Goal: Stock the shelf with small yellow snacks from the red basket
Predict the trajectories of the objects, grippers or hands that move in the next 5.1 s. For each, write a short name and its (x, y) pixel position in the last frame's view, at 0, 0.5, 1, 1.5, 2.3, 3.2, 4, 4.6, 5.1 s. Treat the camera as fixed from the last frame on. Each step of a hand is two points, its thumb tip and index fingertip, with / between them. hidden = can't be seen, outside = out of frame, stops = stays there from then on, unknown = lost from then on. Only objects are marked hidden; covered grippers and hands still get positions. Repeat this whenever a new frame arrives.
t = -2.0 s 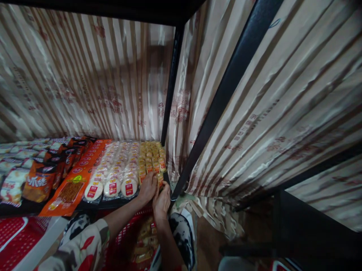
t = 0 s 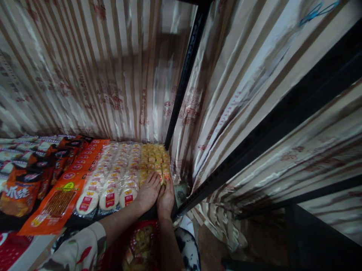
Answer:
left hand: (159, 188)/(162, 183) (160, 187)/(165, 180) (165, 167)/(165, 164) (169, 168)/(167, 166) (168, 167)/(167, 165) (171, 162)/(172, 161) (168, 163)/(169, 164) stops

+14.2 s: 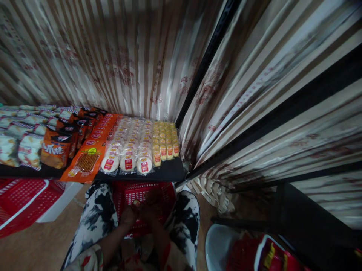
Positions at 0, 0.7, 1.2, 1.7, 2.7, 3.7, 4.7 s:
small yellow snack pack with red label: hidden hidden (141, 205) (141, 203) (152, 198) (156, 191) (170, 169)
left hand: (136, 210)/(137, 214) (138, 206)/(139, 208) (139, 196)/(138, 200) (141, 189)/(139, 196) (151, 210)/(153, 204) (152, 191)/(151, 179) (166, 174)/(169, 163)

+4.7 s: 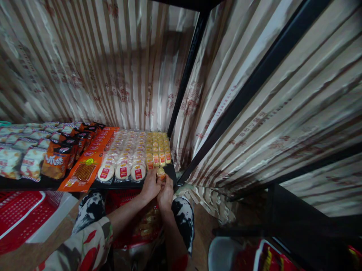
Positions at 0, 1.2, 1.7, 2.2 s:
small yellow snack pack with red label: (161, 174) hidden (170, 160) (170, 159)

